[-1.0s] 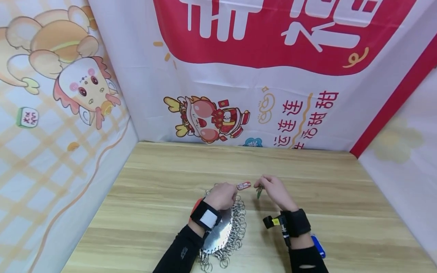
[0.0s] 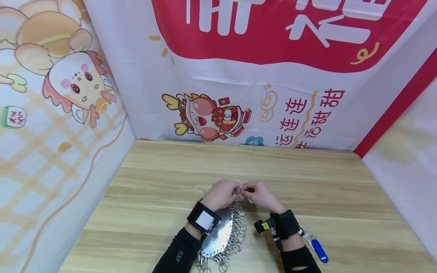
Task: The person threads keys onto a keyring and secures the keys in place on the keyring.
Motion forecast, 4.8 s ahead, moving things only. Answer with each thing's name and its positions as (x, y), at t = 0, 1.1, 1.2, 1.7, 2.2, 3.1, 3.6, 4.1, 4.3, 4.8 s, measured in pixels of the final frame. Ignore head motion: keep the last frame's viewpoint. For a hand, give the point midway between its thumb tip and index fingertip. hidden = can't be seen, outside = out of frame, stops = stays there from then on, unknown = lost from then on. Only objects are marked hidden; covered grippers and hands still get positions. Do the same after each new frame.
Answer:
key with green tag: (249, 200) (247, 205) (246, 205) (246, 206) (245, 205) (240, 206) (239, 208) (244, 209) (241, 207) (241, 206)

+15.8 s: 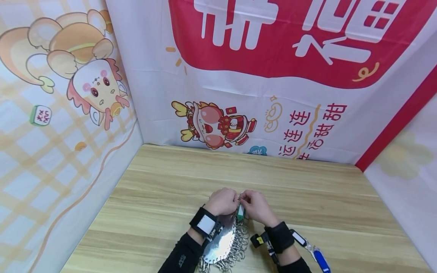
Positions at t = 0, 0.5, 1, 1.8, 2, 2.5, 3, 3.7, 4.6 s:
key with green tag: (241, 212) (240, 213) (240, 212) (241, 212) (241, 211) (241, 211) (247, 213) (254, 208) (257, 209)
left hand: (231, 202) (231, 202) (231, 200) (232, 201) (232, 201) (231, 202) (234, 204) (228, 202) (241, 219)
right hand: (236, 200) (236, 200) (236, 200) (236, 200) (236, 199) (236, 199) (238, 201) (250, 206) (285, 227)

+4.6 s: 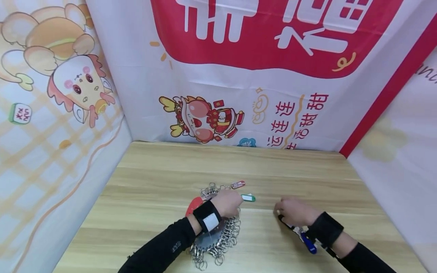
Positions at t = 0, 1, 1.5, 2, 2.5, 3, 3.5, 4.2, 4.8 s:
key with black tag: (285, 221) (284, 220) (284, 225) (278, 216) (253, 200) (248, 201) (245, 208) (243, 211) (242, 212)
right hand: (274, 214) (286, 227) (287, 224) (281, 217) (251, 190) (238, 194) (234, 203) (229, 206) (229, 205)

